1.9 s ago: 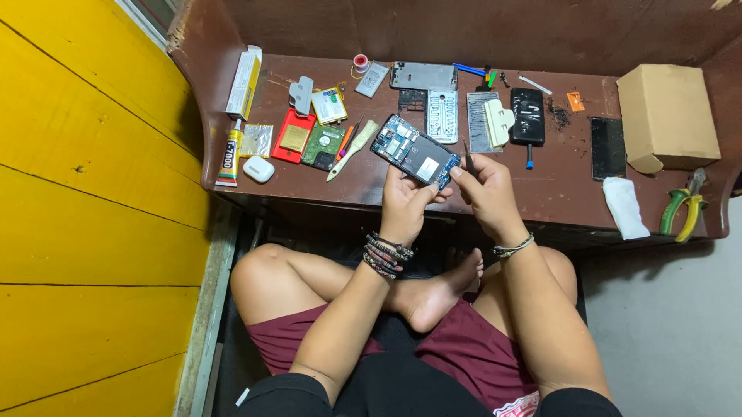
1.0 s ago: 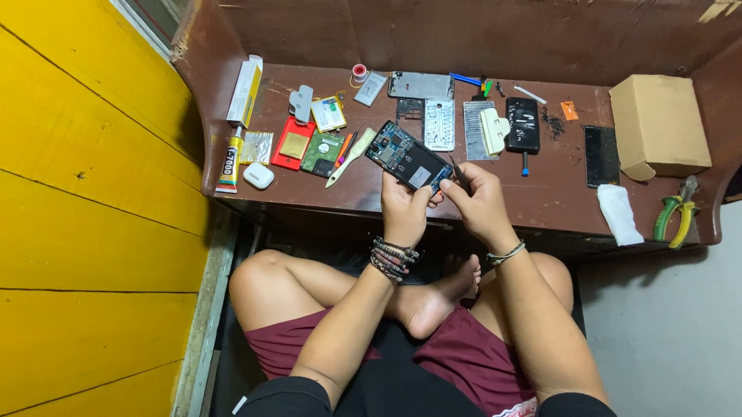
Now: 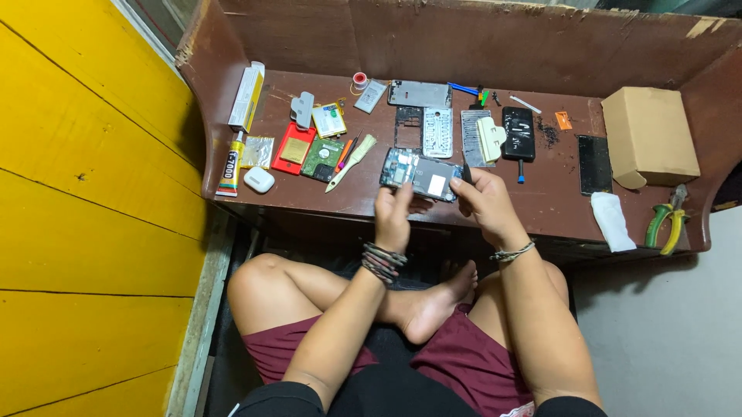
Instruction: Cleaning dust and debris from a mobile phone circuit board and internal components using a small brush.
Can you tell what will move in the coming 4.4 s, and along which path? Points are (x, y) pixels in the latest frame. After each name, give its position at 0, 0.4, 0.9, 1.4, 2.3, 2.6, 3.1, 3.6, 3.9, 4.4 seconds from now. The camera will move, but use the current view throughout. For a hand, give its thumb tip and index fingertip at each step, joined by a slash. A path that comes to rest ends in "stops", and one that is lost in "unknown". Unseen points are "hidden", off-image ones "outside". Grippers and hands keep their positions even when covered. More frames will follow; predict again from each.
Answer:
opened phone with exposed circuit board: (421, 175) (419, 166) (396, 157) (399, 160) (401, 166) (399, 170) (397, 161) (389, 155) (395, 159) (407, 173)
thin black screwdriver with red cap: (466, 173) (461, 178) (417, 132) hidden hidden hidden hidden (465, 181) (468, 182) (453, 186)
left hand: (406, 184)/(408, 184) (400, 167)/(401, 171) (385, 167)/(383, 165) (390, 172)/(390, 163) (391, 175)/(390, 169) (389, 176)/(389, 170) (378, 176)/(376, 164) (371, 165)/(367, 172) (380, 170)/(376, 158) (391, 181)/(389, 165)
right hand: (449, 178)/(453, 193) (458, 168)/(458, 167) (467, 137)/(464, 129) (430, 147)/(428, 141) (433, 155)/(427, 149) (420, 164)/(413, 158) (481, 163)/(476, 154) (481, 188)/(478, 179) (491, 183)/(491, 174) (470, 171)/(471, 163)

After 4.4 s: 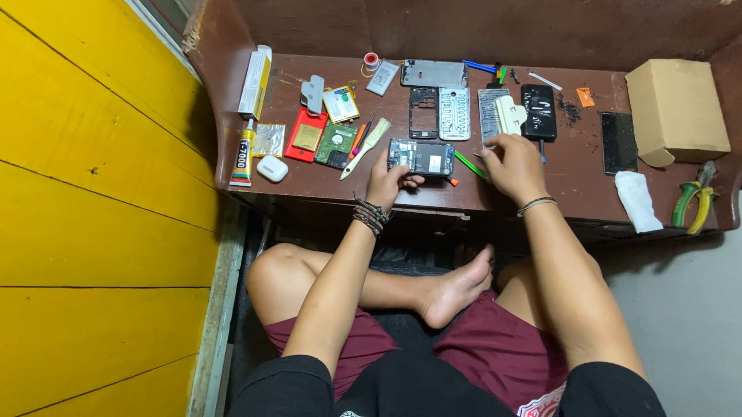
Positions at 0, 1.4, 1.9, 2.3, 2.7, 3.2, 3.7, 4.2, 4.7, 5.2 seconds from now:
opened phone with exposed circuit board: (421, 158) (351, 159) (357, 162) (362, 162) (367, 159) (393, 149) (397, 153) (399, 155) (404, 160) (403, 160)
small cream brush: (365, 148) (365, 148) (387, 139) (390, 179) (397, 186) (460, 133) (438, 147) (418, 166) stops
left hand: (404, 166)/(402, 150) (332, 164)/(342, 156) (335, 157)/(344, 163) (337, 157)/(347, 160) (348, 164)/(348, 157) (381, 162)/(379, 149) (384, 165)/(384, 152) (386, 164)/(387, 153) stops
right hand: (486, 154)/(487, 146) (372, 186)/(372, 163) (387, 180)/(384, 164) (398, 183)/(396, 178) (407, 196)/(402, 186) (453, 134)/(444, 126) (438, 149)/(427, 142) (420, 168)/(409, 166) stops

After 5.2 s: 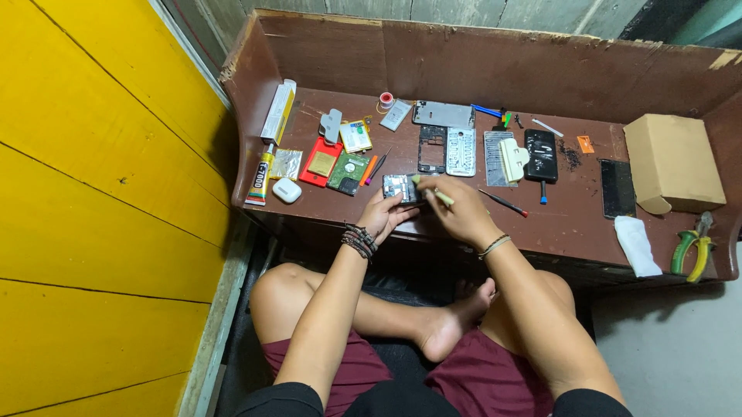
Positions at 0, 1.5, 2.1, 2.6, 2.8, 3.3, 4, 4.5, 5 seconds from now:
small cream brush: (434, 191) (453, 187) (470, 176) (471, 174) (478, 169) (468, 174) (467, 174) (479, 167) (476, 168)
right hand: (428, 193)/(420, 189) (452, 187)/(444, 181) (465, 174)/(457, 169) (468, 173)/(460, 168) (477, 166)/(469, 162) (466, 174)/(461, 172) (464, 174)/(458, 171) (475, 166)/(469, 162) (473, 167)/(465, 163)

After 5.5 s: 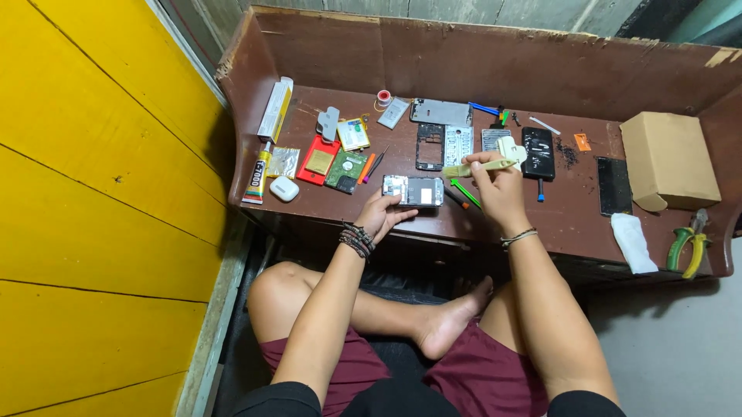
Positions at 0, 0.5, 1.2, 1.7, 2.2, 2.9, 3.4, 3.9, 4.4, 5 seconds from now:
opened phone with exposed circuit board: (413, 191) (416, 195) (418, 197) (419, 200) (419, 204) (414, 207) (410, 208) (410, 211) (410, 212) (413, 216)
small cream brush: (478, 167) (470, 165) (460, 170) (466, 167) (459, 175) (463, 171) (455, 177) (467, 169) (463, 171) (458, 172)
left hand: (397, 196)/(400, 183) (400, 199)/(404, 186) (400, 200)/(403, 186) (406, 202)/(405, 186) (404, 196)/(407, 191) (400, 193)/(407, 186) (399, 194)/(405, 186) (400, 196)/(408, 188) (401, 197)/(410, 189) (403, 200)/(413, 195)
right hand: (476, 165)/(468, 162) (467, 164)/(458, 159) (458, 169)/(447, 165) (462, 166)/(453, 162) (453, 171)/(445, 166) (460, 167)/(451, 162) (452, 171)/(445, 169) (463, 165)/(456, 161) (460, 166)/(453, 160) (448, 173)/(445, 166)

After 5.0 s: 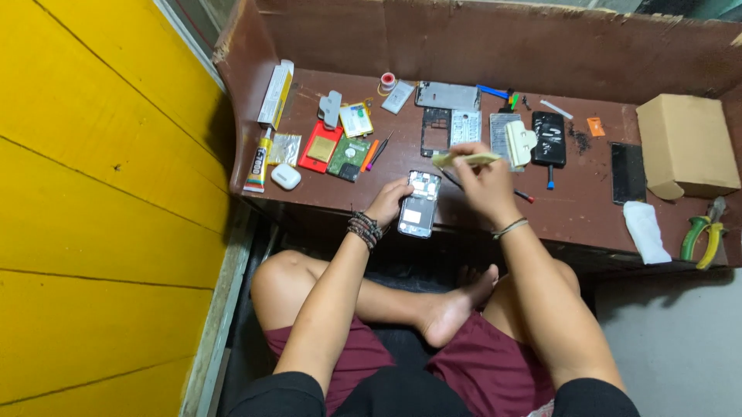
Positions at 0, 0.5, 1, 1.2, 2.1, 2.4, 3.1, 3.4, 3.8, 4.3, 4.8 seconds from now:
opened phone with exposed circuit board: (420, 204) (420, 204) (420, 206) (420, 206) (417, 197) (419, 192) (420, 185) stops
small cream brush: (466, 159) (455, 160) (461, 159) (450, 170) (433, 179) (435, 176) (436, 175) (428, 185) (430, 184) (445, 171) (451, 170)
left hand: (409, 188)/(419, 183) (412, 186)/(421, 184) (411, 188)/(421, 186) (410, 188)/(420, 185) (402, 185)/(410, 175) stops
right hand: (456, 160)/(452, 152) (447, 160)/(443, 152) (452, 160)/(448, 151) (441, 171)/(437, 163) (427, 182)/(420, 175) (428, 180)/(421, 171) (427, 177)/(420, 169) (423, 189)/(416, 184) (424, 189)/(419, 186) (437, 173)/(429, 169) (443, 171)/(436, 167)

